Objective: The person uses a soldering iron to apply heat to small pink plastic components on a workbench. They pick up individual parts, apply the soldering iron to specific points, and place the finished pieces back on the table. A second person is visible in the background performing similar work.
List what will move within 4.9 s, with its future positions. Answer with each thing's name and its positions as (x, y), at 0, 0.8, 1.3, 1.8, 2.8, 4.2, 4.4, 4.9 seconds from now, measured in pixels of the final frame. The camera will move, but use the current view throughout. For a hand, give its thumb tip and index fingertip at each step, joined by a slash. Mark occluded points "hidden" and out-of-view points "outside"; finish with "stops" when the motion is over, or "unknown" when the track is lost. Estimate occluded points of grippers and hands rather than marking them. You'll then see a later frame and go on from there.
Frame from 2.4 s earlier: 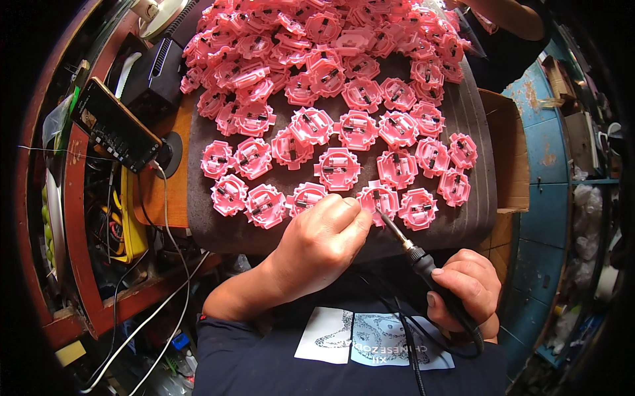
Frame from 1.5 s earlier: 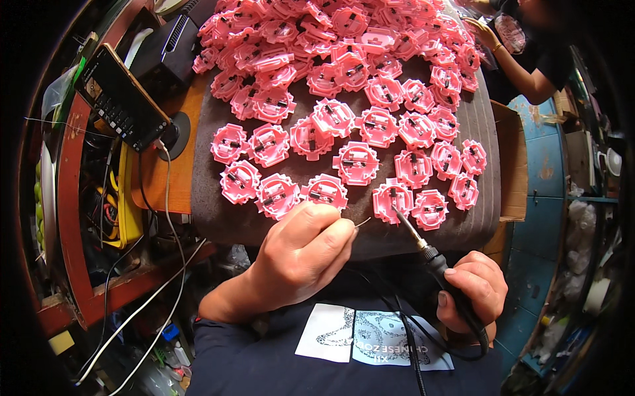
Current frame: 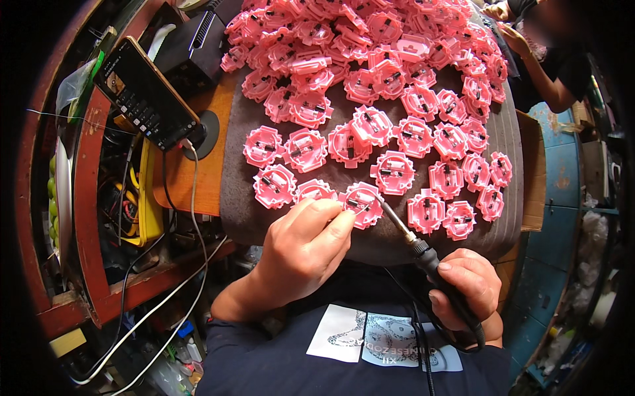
black soldering iron: (427, 259) (413, 255) (413, 256) (423, 258) (418, 267) (447, 231) stops
thin solder wire: (350, 206) (351, 203) (353, 202) (345, 209) (353, 215) (393, 174) (392, 173) (387, 172)
left hand: (342, 227)/(354, 212) (340, 221)/(349, 205) (341, 218)/(348, 202) (340, 226)/(346, 216) (347, 233)/(354, 219) (375, 191)/(385, 179) stops
right hand: (421, 290)/(436, 268) (410, 285)/(421, 264) (411, 283)/(420, 264) (421, 289)/(434, 268) (416, 294)/(428, 274) (439, 261)/(457, 238) stops

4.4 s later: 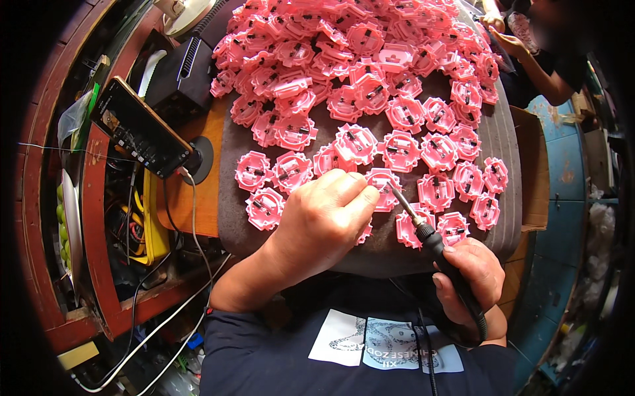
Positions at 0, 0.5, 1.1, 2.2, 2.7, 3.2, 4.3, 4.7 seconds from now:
black soldering iron: (435, 245) (435, 244) (424, 244) (428, 244) (433, 251) (430, 250) (390, 265) (368, 265)
thin solder wire: (379, 189) (373, 189) (366, 189) (367, 189) (373, 197) (373, 195) (296, 226) (301, 223)
left hand: (363, 206)/(370, 195) (361, 206)/(369, 195) (356, 205)/(362, 194) (355, 205)/(362, 195) (364, 216)/(371, 204) (365, 214)/(371, 202) (293, 241)/(291, 230) (296, 241)/(294, 227)
right hand: (430, 273)/(443, 251) (430, 274)/(446, 251) (419, 274)/(432, 251) (424, 273)/(438, 249) (431, 277)/(446, 257) (429, 277)/(443, 257) (392, 295)/(398, 275) (370, 295)/(372, 274)

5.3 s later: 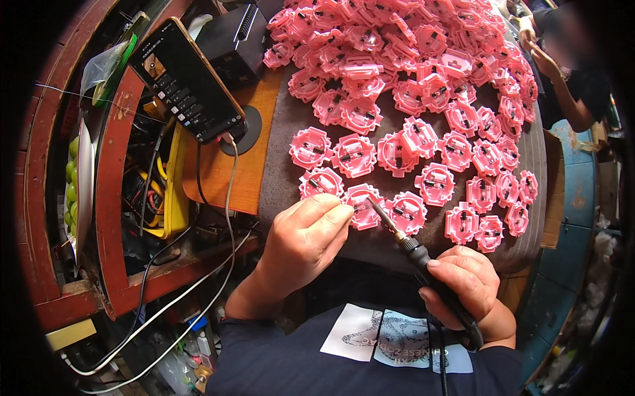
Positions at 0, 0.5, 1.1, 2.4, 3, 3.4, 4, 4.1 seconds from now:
black soldering iron: (419, 256) (424, 265) (419, 266) (410, 258) (410, 258) (411, 258) (409, 251) (400, 247)
thin solder wire: (354, 206) (352, 215) (355, 214) (344, 208) (348, 205) (330, 216) (316, 198) (318, 200)
left hand: (345, 224)/(349, 208) (347, 232)/(349, 218) (348, 230)/(354, 218) (338, 221)/(342, 210) (343, 219)/(347, 205) (322, 223)/(322, 216) (311, 209)/(311, 199) (313, 210)/(314, 201)
right hand: (414, 287)/(427, 264) (423, 293)/(434, 271) (420, 293)/(427, 272) (408, 288)/(416, 267) (412, 285)/(415, 267) (414, 285)/(415, 268) (408, 282)/(414, 259) (400, 281)/(404, 256)

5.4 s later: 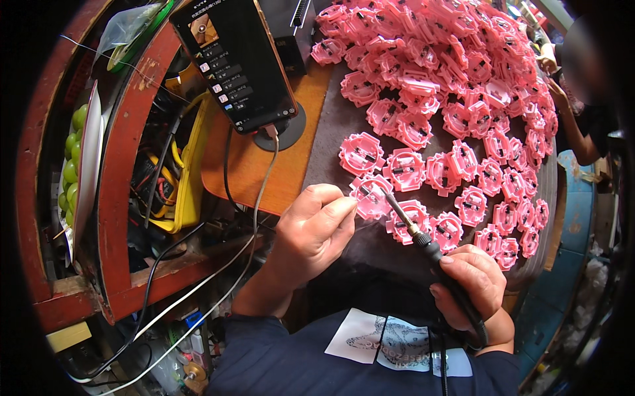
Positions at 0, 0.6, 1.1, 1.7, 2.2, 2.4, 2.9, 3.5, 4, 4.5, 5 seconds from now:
black soldering iron: (432, 251) (422, 247) (421, 246) (430, 260) (428, 260) (427, 259) (430, 259) (429, 217) (419, 221) (416, 221) (420, 216)
thin solder wire: (357, 198) (358, 197) (361, 194) (358, 212) (359, 209) (359, 207) (358, 207) (356, 166) (351, 174) (353, 172) (337, 160)
left hand: (347, 208)/(354, 199) (349, 207)/(354, 197) (352, 204)/(357, 193) (353, 220)/(357, 210) (355, 219)/(359, 208) (356, 221)/(358, 208) (353, 221)/(354, 207) (348, 176)/(352, 166) (344, 183)/(347, 174) (344, 181)/(348, 171) (329, 171)/(331, 159)
right hand: (428, 282)/(441, 258) (420, 277)/(431, 254) (421, 276)/(431, 253) (428, 289)/(439, 267) (426, 287)/(435, 266) (426, 285)/(435, 266) (428, 287)/(439, 266) (430, 254)/(441, 225) (425, 256)/(433, 224) (421, 256)/(429, 223) (425, 253)/(435, 220)

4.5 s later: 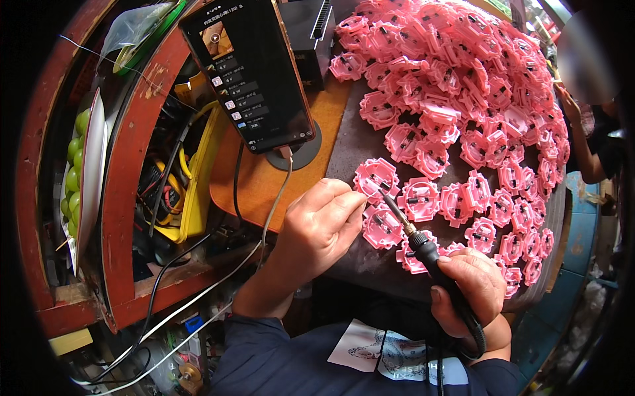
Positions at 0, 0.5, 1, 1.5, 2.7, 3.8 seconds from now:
black soldering iron: (427, 252) (432, 249) (425, 236) (423, 236) (417, 246) (467, 330)
thin solder wire: (367, 197) (352, 184) (363, 181) (365, 180) (356, 191) (337, 191)
left hand: (358, 205)/(363, 196) (343, 195)/(347, 185) (354, 193)/(359, 183) (356, 191)/(361, 182) (346, 199)/(352, 192) (331, 199)/(331, 191)
right hand: (429, 285)/(441, 258) (432, 284)/(447, 256) (427, 270)/(438, 241) (424, 269)/(433, 240) (419, 278)/(427, 249) (437, 363)/(470, 379)

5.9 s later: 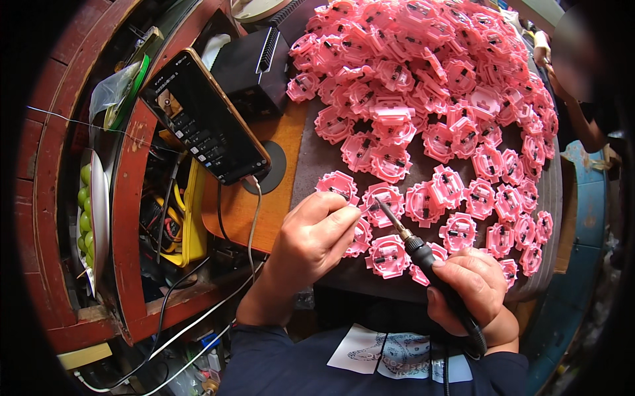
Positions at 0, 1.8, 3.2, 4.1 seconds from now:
black soldering iron: (423, 256) (433, 263) (490, 257) (513, 242)
thin solder wire: (360, 209) (372, 212) (413, 211) (430, 185)
left hand: (354, 226)/(358, 211) (366, 229)/(371, 215) (399, 226)/(410, 215) (420, 206)/(424, 195)
right hand: (425, 285)/(434, 265) (435, 292)/(445, 272) (490, 284)/(507, 262) (511, 271)/(528, 249)

